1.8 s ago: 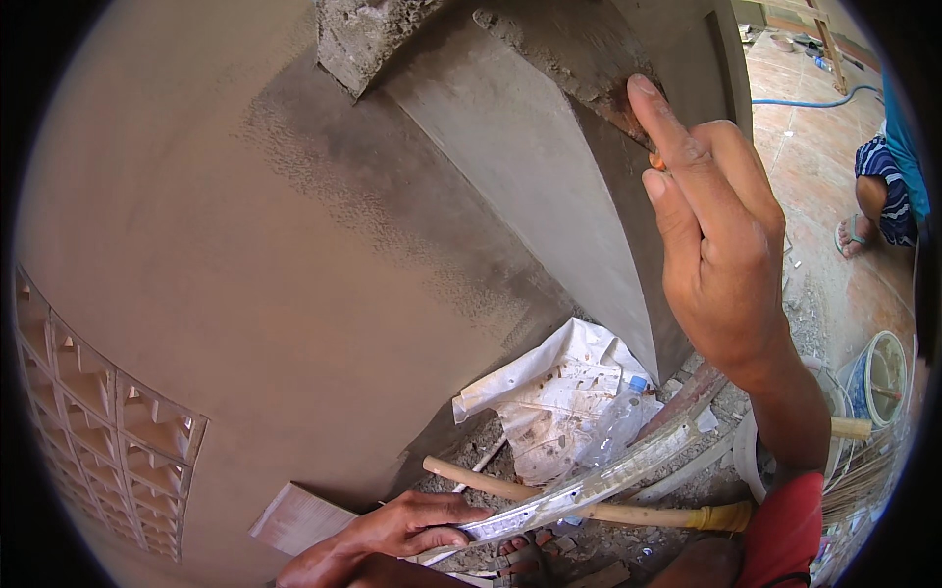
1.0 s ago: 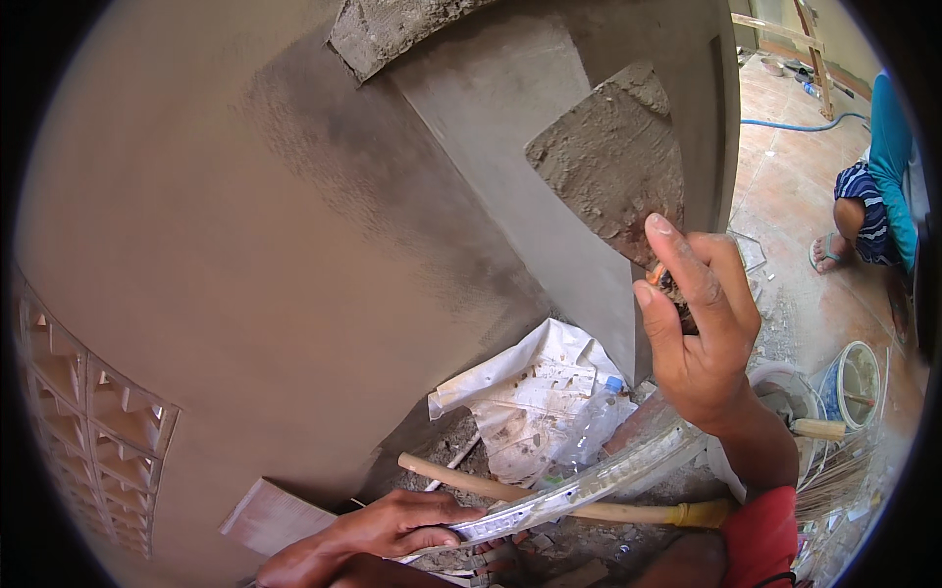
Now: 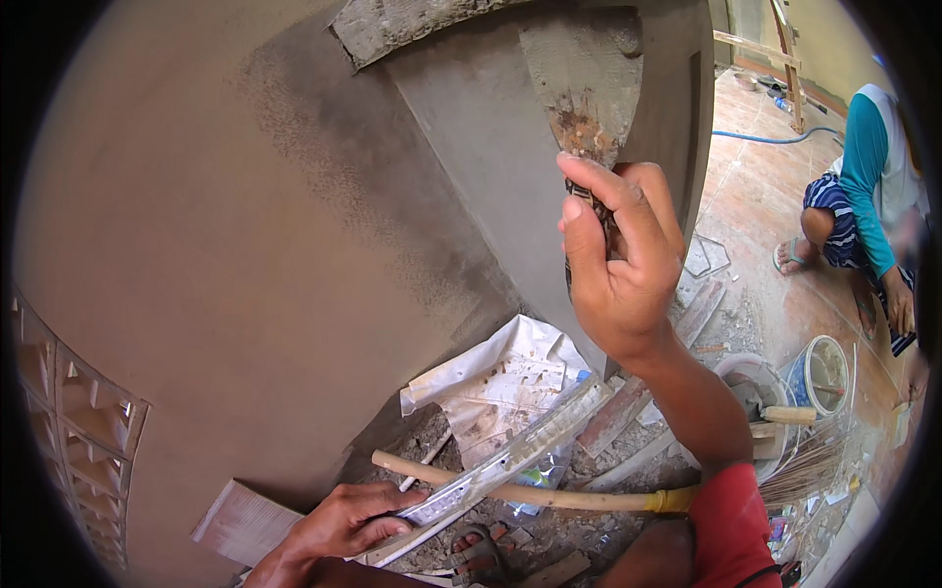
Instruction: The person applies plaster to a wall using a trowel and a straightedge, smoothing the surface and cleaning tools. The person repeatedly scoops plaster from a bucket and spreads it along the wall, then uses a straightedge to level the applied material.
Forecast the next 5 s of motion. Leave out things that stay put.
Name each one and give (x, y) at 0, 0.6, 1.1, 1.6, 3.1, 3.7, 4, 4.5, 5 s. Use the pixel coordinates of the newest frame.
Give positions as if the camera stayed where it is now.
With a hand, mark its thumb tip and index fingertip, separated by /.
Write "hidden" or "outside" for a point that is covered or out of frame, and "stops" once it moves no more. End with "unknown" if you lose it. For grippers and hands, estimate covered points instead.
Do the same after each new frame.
wide metal putty knife: (586, 125) (599, 162) (636, 277) (753, 360) (750, 442) (756, 430) stops
long metal straightedge: (500, 469) (507, 469) (528, 468) (568, 444) (595, 425) (623, 565) outside (76, 475) hidden
left hand: (409, 533)/(424, 494) (408, 536)/(424, 502) (428, 540)/(447, 505) (448, 521)/(469, 487) (544, 445)/(564, 415) outside/(565, 558) unknown
right hand: (578, 207)/(568, 165) (585, 239)/(581, 210) (632, 351)/(649, 342) (753, 410)/(765, 403) (748, 447)/(754, 410) (852, 436)/(841, 391) unknown

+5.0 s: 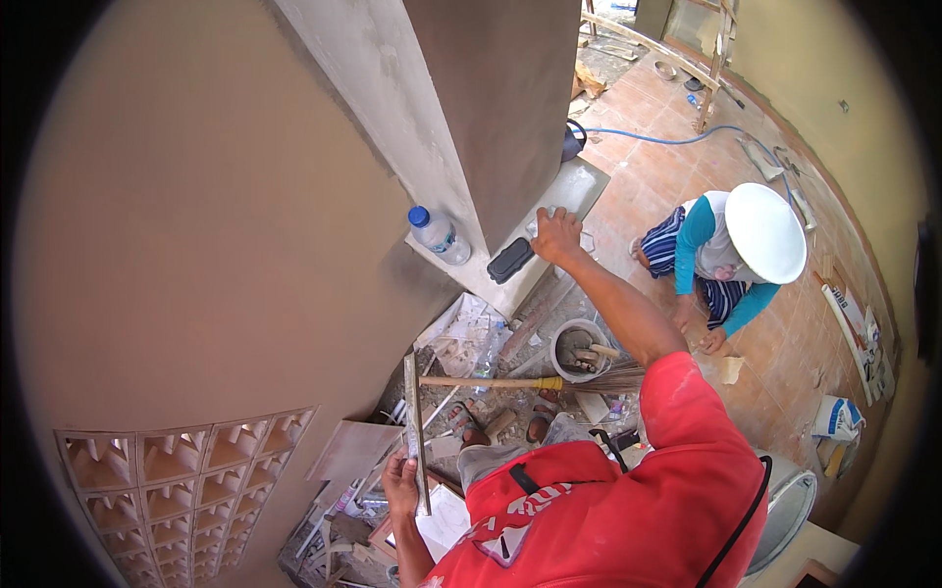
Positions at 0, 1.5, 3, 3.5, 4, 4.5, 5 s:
long metal straightedge: (415, 431) (427, 428) (424, 432) (418, 434) (438, 402) (443, 406) (451, 391)
Aqua water bottle with blue cap: (439, 235) (439, 235) (433, 240) (463, 264) (535, 225) (529, 222) (527, 220)
black phone: (509, 260) (505, 265) (526, 218) hidden hidden hidden hidden
small clear plastic box: (539, 229) (575, 177) (575, 177) (575, 177) hidden hidden hidden
left hand: (414, 459)/(409, 448) (426, 457)/(421, 448) (425, 461)/(421, 451) (420, 459)/(415, 448) (434, 429)/(436, 417) (429, 429)/(447, 416) (456, 414)/(462, 405)
right hand: (536, 241)/(544, 218) (523, 267)/(505, 265) (433, 235)/(417, 220) (480, 248)/(470, 234) (542, 204)/(535, 190) (538, 195)/(531, 171) (534, 340)/(529, 320)

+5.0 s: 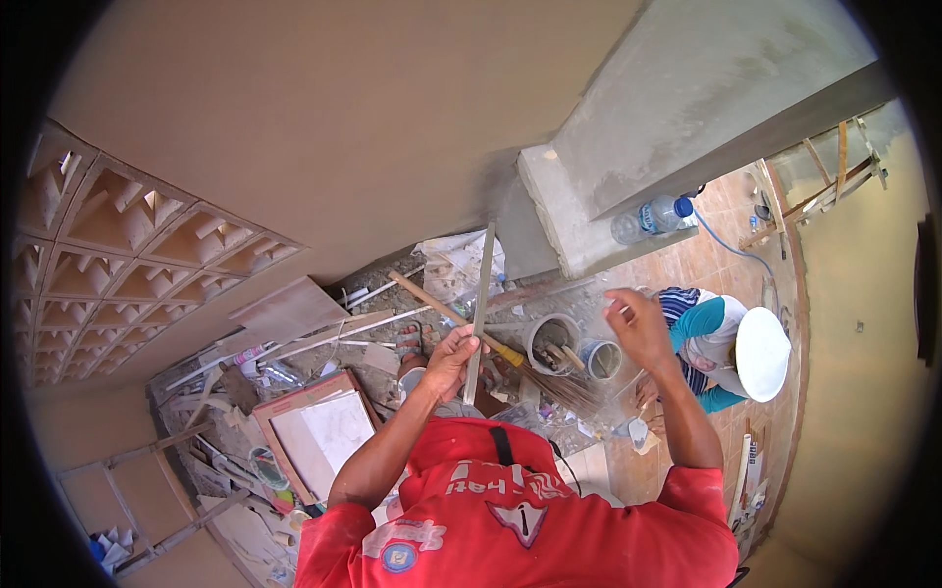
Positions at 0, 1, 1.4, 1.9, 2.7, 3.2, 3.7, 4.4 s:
long metal straightedge: (480, 313) (504, 305) (515, 317) (516, 287) (544, 254) (550, 239) (555, 235) (558, 240)
left hand: (474, 338)/(478, 332) (511, 330)/(507, 332) (525, 338)/(525, 341) (524, 311)/(524, 310) (536, 284)/(534, 275) (550, 262)/(556, 243) (558, 252)/(565, 237) (561, 243)/(566, 228)
right hand: (606, 315)/(608, 296) (535, 387)/(531, 377) (555, 386)/(551, 378) (552, 348)/(561, 340) (560, 326)/(570, 320) (574, 304)/(572, 299) (578, 296)/(577, 293) (576, 290)/(582, 290)

